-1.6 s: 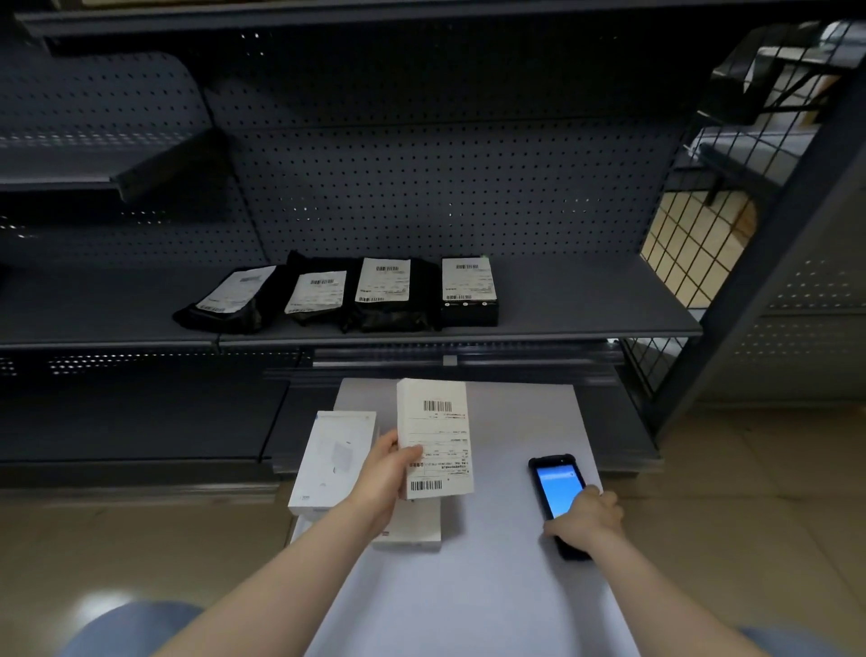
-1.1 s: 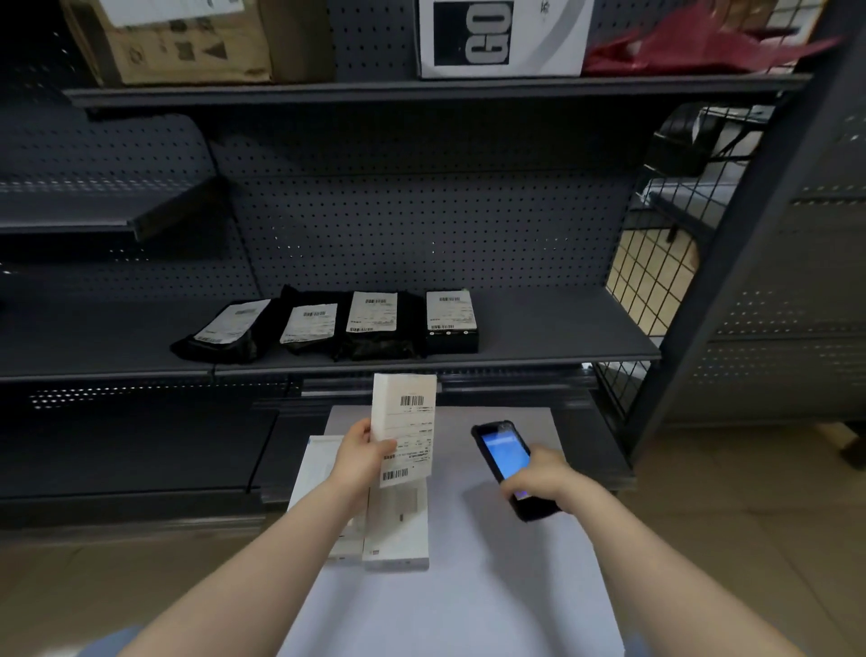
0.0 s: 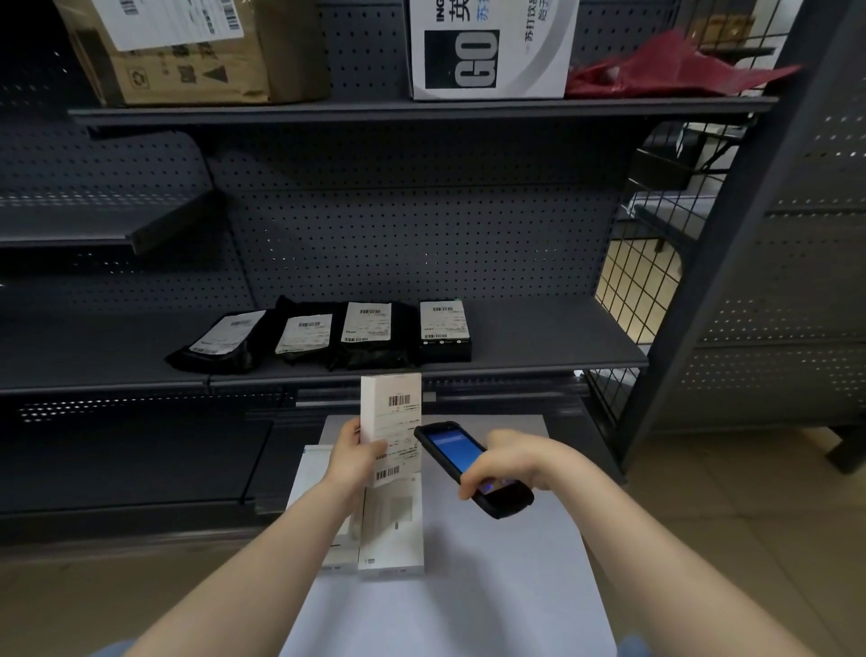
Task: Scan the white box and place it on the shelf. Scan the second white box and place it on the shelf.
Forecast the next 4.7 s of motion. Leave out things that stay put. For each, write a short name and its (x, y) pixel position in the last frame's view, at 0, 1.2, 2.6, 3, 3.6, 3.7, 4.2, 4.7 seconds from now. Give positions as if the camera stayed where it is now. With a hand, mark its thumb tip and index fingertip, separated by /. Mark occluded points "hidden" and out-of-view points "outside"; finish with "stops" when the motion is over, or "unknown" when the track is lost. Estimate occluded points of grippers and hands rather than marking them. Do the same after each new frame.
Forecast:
black handheld scanner: (472, 467) (541, 517) stops
white box with shipping label: (392, 428) (431, 443) (502, 329) stops
white box with shipping label: (392, 524) (392, 524) (392, 524) (392, 524) (392, 524) (392, 524) (394, 521) (397, 507)
left hand: (385, 445)/(375, 423) (403, 444)/(420, 447) (407, 441)/(417, 443) (402, 443)/(411, 445) (404, 470)/(407, 474) (405, 480)/(408, 485) (406, 513)/(382, 500) (417, 500)/(389, 491)
right hand: (458, 492)/(478, 472) (519, 530)/(563, 490) (517, 335)/(518, 344) (515, 334)/(513, 347) (511, 379)/(507, 379) (494, 420)/(488, 419) (441, 516)/(440, 531) (424, 515)/(419, 518)

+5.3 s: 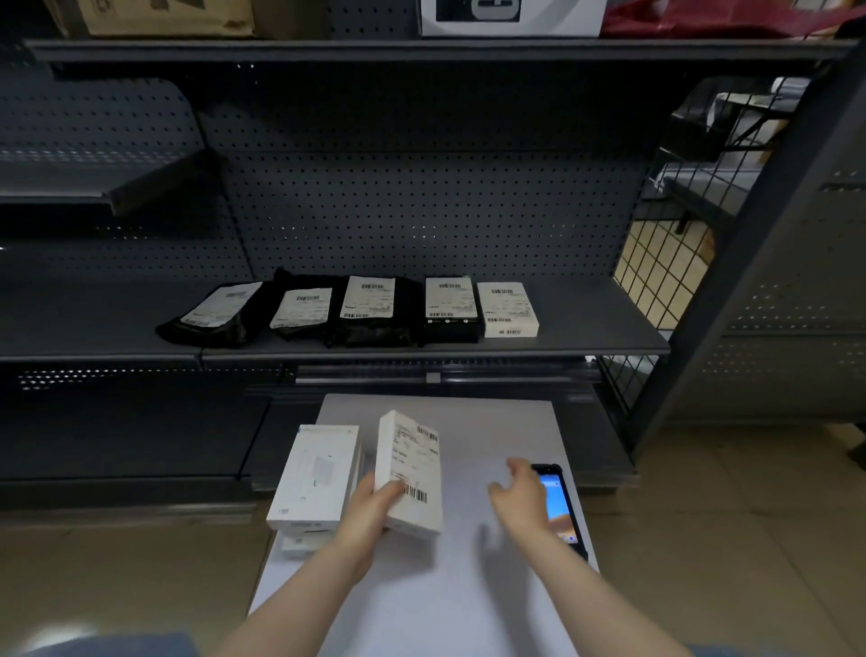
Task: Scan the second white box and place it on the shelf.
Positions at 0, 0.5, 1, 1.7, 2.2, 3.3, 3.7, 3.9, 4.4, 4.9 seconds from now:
black handheld scanner: (556, 511) (548, 518) (489, 474) (469, 469) (517, 479) (543, 500) stops
white box with shipping label: (410, 473) (403, 480) (405, 455) (391, 444) (403, 450) (442, 436) (521, 348) (570, 299) (560, 302) (563, 305)
left hand: (405, 486)/(408, 470) (402, 513)/(406, 485) (400, 492)/(395, 462) (386, 483)/(382, 452) (396, 470)/(402, 463) (422, 452)/(434, 442) (439, 434)/(440, 429) (430, 439)/(435, 435) (422, 443)/(430, 443) (429, 437)/(433, 436)
right hand: (494, 485)/(506, 463) (523, 537)/(578, 494) (472, 500)/(493, 462) (453, 495)/(471, 471) (493, 491)/(530, 477) (473, 465)/(474, 466) (554, 375)/(549, 379) (593, 319)/(592, 325) (589, 311)/(590, 315) (596, 321)/(592, 327)

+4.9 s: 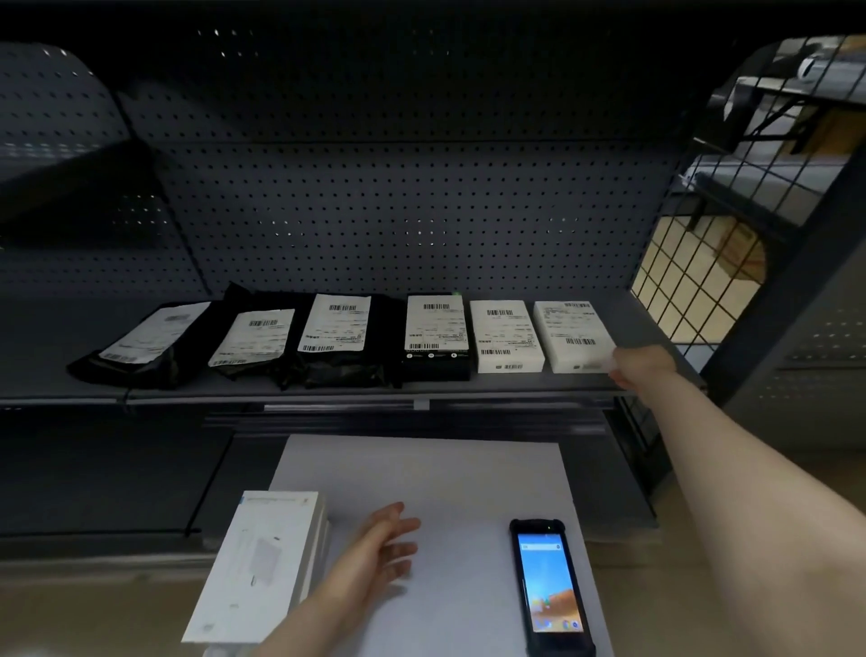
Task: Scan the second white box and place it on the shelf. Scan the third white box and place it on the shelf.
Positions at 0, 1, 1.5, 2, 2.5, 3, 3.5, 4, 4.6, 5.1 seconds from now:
black handheld scanner: (549, 587) (549, 587) (549, 587) (549, 587) (549, 587) (547, 587) (528, 568) (470, 574) (454, 587) (514, 588)
white box with shipping label: (256, 566) (263, 566) (326, 513) (420, 555) (411, 559) (399, 553) (365, 528) (325, 514) (320, 519) (364, 526)
left hand: (404, 515)/(411, 509) (299, 615)/(245, 552) (300, 570)/(303, 527) (363, 580)/(406, 573) (379, 604)/(377, 575) (368, 596)/(369, 568) (345, 567)/(333, 536) (306, 556)/(291, 521) (302, 563)/(286, 526) (337, 548)/(345, 530)
right hand: (616, 356)/(611, 363) (471, 614)/(465, 590) (426, 592)/(420, 592) (436, 559)/(426, 546) (516, 572)/(572, 531) (519, 617)/(573, 558) (502, 610)/(536, 568) (453, 637)/(474, 575) (437, 653)/(454, 591) (481, 625)/(516, 598)

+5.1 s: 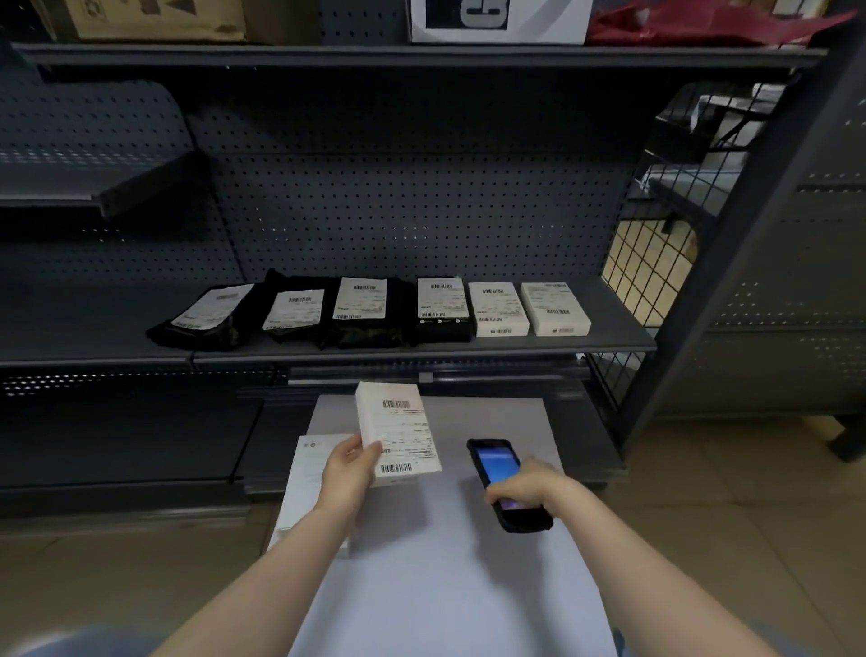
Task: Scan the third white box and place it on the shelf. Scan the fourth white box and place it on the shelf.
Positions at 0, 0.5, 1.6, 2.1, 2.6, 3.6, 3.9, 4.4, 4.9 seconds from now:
black handheld scanner: (507, 484) (533, 498) stops
white box with shipping label: (398, 431) (427, 446) (634, 306) (623, 302) (613, 302) stops
white box with shipping label: (307, 484) (307, 484) (307, 484) (307, 484) (307, 484) (307, 484) (321, 482) (324, 433) (441, 451)
left hand: (378, 447)/(381, 439) (400, 459)/(411, 454) (432, 423)/(439, 420) (425, 424)/(436, 420) (420, 423)/(433, 424) (366, 457)/(367, 448) (350, 501)/(295, 472) (338, 471)/(299, 456) (394, 482)/(425, 483)
right hand: (484, 496)/(509, 488) (509, 508)/(553, 486) (662, 317)/(658, 323) (650, 306)/(650, 315) (643, 309)/(642, 315) (545, 438)/(536, 437) (517, 493)/(506, 495) (482, 486)/(475, 488) (454, 446)/(445, 444)

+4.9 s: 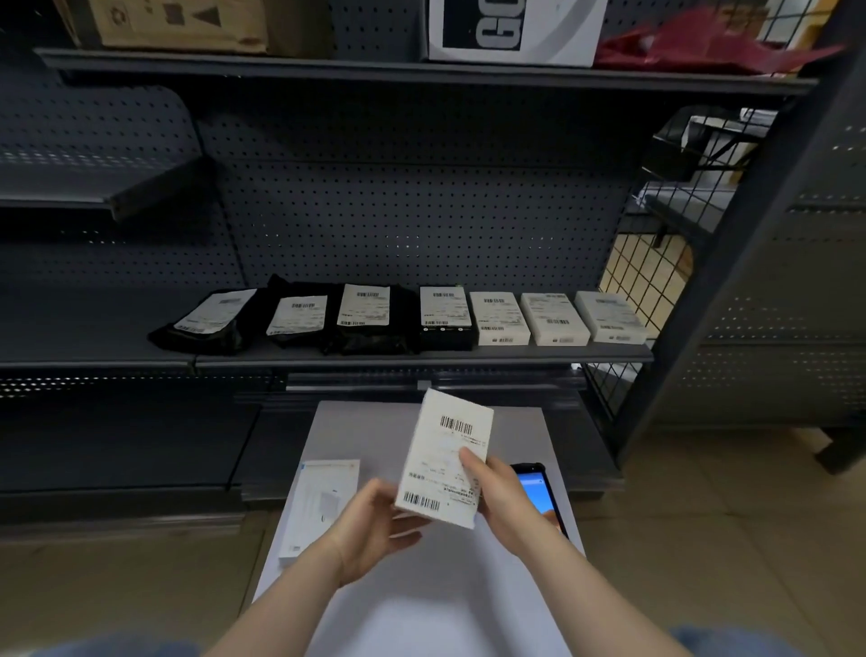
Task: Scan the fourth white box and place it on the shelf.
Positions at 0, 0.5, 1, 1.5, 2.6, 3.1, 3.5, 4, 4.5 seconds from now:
black handheld scanner: (539, 508) (539, 508) (534, 509) (484, 471) (498, 485) (523, 503) stops
white box with shipping label: (445, 458) (424, 476) (393, 466) (362, 427) (381, 435) (414, 451) (417, 447) (459, 399) (614, 304)
left hand: (400, 489)/(431, 490) (404, 502)/(400, 485) (380, 493)/(370, 472) (352, 464)/(341, 438) (366, 452)/(364, 442) (388, 467)/(396, 459) (391, 464)/(401, 455) (420, 418)/(418, 415) (429, 435)/(435, 429)
right hand: (460, 453)/(450, 451) (497, 483)/(526, 475) (511, 519)/(553, 485) (474, 499)/(486, 474) (473, 503)/(492, 489) (501, 507)/(541, 490) (491, 463)/(513, 459) (500, 419)/(501, 425) (645, 324)/(643, 328)

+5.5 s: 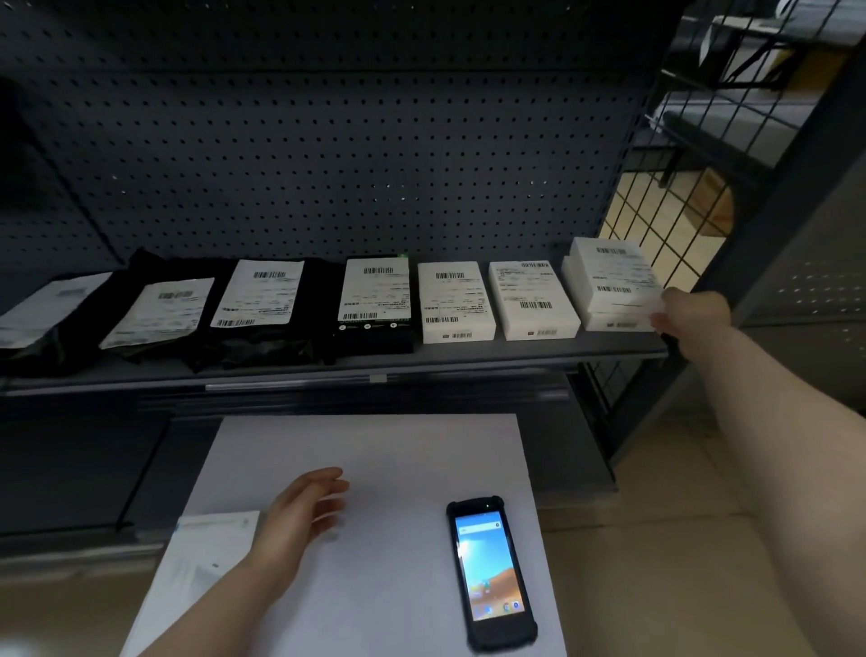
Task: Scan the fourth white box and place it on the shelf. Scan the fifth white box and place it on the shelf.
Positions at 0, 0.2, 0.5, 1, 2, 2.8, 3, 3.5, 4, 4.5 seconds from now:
black handheld scanner: (491, 572) (491, 572) (491, 572) (491, 572) (491, 572) (485, 571) (490, 569) (435, 542) (391, 571) (390, 564)
white box with shipping label: (193, 578) (193, 578) (193, 578) (207, 580) (360, 530) (315, 524) (311, 510) (253, 480) stops
left hand: (323, 486)/(340, 475) (309, 488)/(325, 476) (273, 512)/(277, 492) (245, 623)/(173, 571) (281, 587)/(331, 583) (277, 598)/(284, 557) (264, 578)/(274, 548) (212, 560)/(218, 523) (201, 578)/(203, 529) (200, 573)/(200, 526)
right hand: (664, 300)/(663, 308) (677, 303)/(667, 314) (626, 360)/(622, 363) (491, 526)/(488, 515) (356, 549)/(354, 535) (450, 606)/(516, 526) (456, 606)/(514, 544) (405, 604)/(440, 540) (361, 639)/(394, 568) (363, 625)/(390, 567)

